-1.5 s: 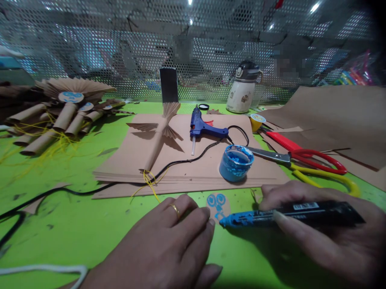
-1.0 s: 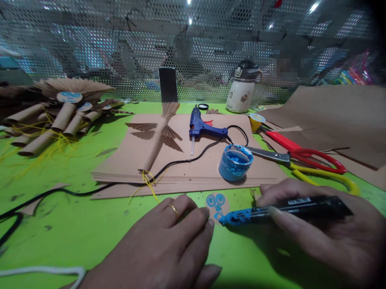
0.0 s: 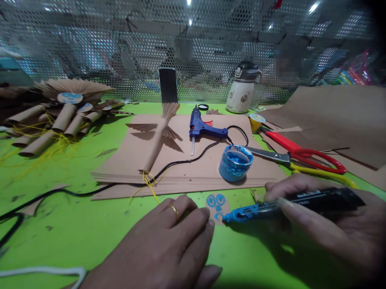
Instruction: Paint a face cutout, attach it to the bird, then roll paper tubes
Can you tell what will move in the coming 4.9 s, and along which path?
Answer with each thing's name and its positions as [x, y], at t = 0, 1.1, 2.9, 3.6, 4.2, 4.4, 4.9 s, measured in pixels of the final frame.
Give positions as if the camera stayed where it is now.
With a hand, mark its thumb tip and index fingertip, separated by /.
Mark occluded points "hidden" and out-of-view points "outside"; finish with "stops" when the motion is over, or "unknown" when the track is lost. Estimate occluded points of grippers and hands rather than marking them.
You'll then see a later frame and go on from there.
black marker with blue-painted tip: [293, 206] [323, 180] hidden [318, 132] [277, 188] [270, 192] [264, 193]
left hand: [214, 260]/[215, 234] [213, 259]/[216, 235] [210, 264]/[208, 242] [209, 260]/[212, 234] stops
right hand: [271, 200]/[267, 206] [325, 169]/[307, 174] unknown

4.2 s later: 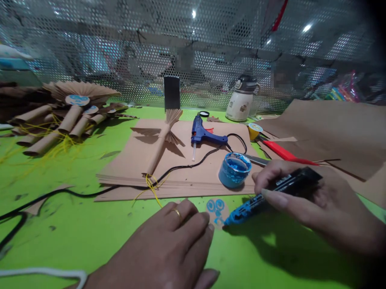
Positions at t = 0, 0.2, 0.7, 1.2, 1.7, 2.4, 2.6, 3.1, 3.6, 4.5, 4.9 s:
black marker with blue-painted tip: [273, 195] [267, 198] [262, 199] [264, 201] [264, 201] [264, 200] [263, 200] [266, 197] [264, 198] [263, 195] [261, 198]
right hand: [258, 194]/[262, 200] [255, 197]/[254, 199] [249, 199]/[248, 201] [249, 199]/[251, 204] [252, 200]/[252, 204] [252, 199]/[252, 204] [252, 198]/[253, 203] [253, 193]/[256, 199] [252, 194]/[255, 201] [250, 190]/[255, 196] [249, 192]/[255, 201]

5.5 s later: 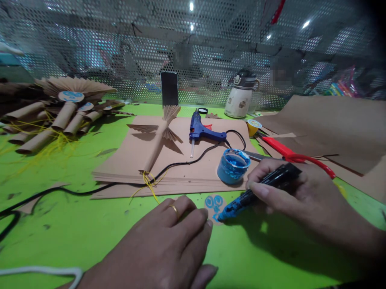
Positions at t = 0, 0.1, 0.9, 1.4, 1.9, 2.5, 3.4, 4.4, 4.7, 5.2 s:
black marker with blue-painted tip: [260, 193] [258, 193] [267, 184] [259, 190] [259, 190] [260, 188] [260, 191] [263, 192] stops
right hand: [249, 185]/[255, 195] [248, 186]/[253, 195] [253, 178]/[261, 189] [246, 185]/[251, 192] [246, 186]/[253, 195] [248, 182]/[253, 191] [248, 188]/[252, 194] [252, 186]/[255, 194] [252, 184]/[258, 194] [252, 185]/[259, 195]

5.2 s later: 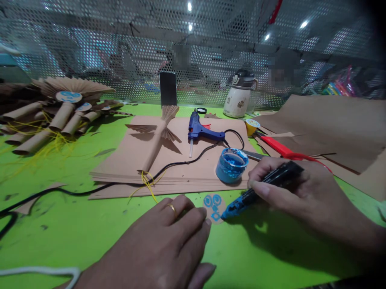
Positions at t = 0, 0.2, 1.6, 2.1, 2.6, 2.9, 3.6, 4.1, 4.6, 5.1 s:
black marker with blue-painted tip: [263, 189] [264, 188] [262, 188] [271, 180] [307, 148] [305, 142] [258, 151] [259, 152] stops
left hand: [210, 255]/[211, 234] [210, 254]/[209, 234] [208, 256]/[210, 234] [208, 256]/[209, 232] [207, 255]/[210, 233] [208, 257]/[213, 235] [202, 267]/[206, 244] [208, 255]/[207, 246] [208, 248]/[203, 250] [195, 196]/[186, 200]
right hand: [249, 184]/[256, 193] [250, 183]/[257, 192] [248, 181]/[256, 191] [257, 175]/[259, 184] [308, 136]/[302, 144] [296, 139]/[290, 135] [249, 153]/[247, 157] [256, 161]/[251, 139] [341, 159]/[330, 171] [262, 184]/[263, 180]

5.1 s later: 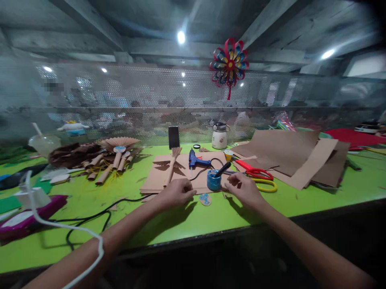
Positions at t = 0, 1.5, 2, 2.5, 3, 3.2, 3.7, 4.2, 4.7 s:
black marker with blue-painted tip: [223, 169] [210, 137] [199, 138] stops
small blue paint jar: [214, 180] [206, 144] [195, 146] stops
left hand: [195, 191]/[191, 196] [191, 170]/[190, 176] [192, 173]/[192, 178] [195, 177]/[194, 183] [194, 174]/[193, 180] [194, 174]/[193, 180] [199, 179]/[202, 183] [199, 186]/[204, 184] [203, 192]/[205, 188]
right hand: [226, 183]/[228, 183] [203, 141]/[206, 140] [193, 141]/[195, 141] [201, 143]/[202, 144] [225, 166]/[224, 168] [223, 177]/[221, 181] [209, 198]/[213, 198] [208, 201]/[209, 200] [207, 200]/[210, 202]

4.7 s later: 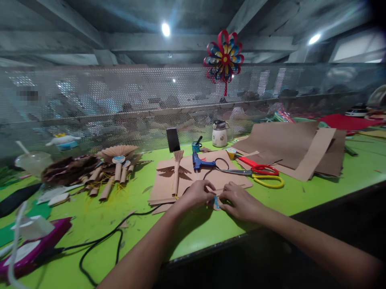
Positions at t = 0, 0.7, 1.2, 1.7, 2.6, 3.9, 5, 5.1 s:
round paper face cutout: [217, 203] [215, 193] [207, 172] [214, 172] [210, 191] stops
brown paper bird with pleated wings: [176, 172] [176, 172] [175, 171] [174, 172] [172, 156] [179, 157] [173, 158] [173, 159]
blue hot glue gun: [200, 163] [200, 163] [200, 163] [200, 163] [200, 163] [200, 165] [213, 148] [217, 145]
left hand: [214, 197]/[214, 192] [208, 189]/[213, 179] [182, 163]/[184, 166] [176, 173]/[175, 181] [179, 161]/[176, 165] [186, 165]/[184, 168] [179, 167]/[179, 171] [178, 167]/[179, 171]
right hand: [219, 204]/[222, 205] [216, 190]/[217, 194] [210, 170]/[214, 174] [217, 170]/[221, 173] [214, 175]/[213, 180] [207, 168]/[208, 167] [211, 154]/[213, 155] [212, 152]/[214, 155]

